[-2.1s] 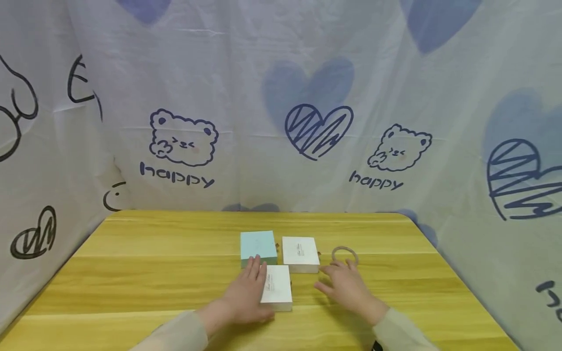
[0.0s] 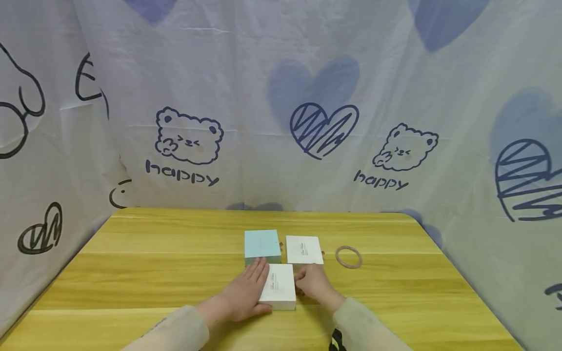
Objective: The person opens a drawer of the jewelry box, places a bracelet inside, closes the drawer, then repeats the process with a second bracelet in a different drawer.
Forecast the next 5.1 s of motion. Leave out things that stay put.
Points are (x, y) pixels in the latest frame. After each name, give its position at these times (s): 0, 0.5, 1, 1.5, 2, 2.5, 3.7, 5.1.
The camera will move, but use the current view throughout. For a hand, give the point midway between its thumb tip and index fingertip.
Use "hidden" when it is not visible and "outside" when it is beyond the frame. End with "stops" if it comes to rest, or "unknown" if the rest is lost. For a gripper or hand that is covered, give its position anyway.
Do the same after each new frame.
black-lined drawer of white jewelry box: (295, 286) (298, 286) (304, 287) stops
pale purple bracelet: (349, 257) (349, 257) (349, 257) (349, 257) (349, 257) (348, 257) (348, 253) (306, 280)
right hand: (295, 280) (304, 281) (315, 282) (321, 280) (335, 251) (340, 252) (341, 261) (305, 280)

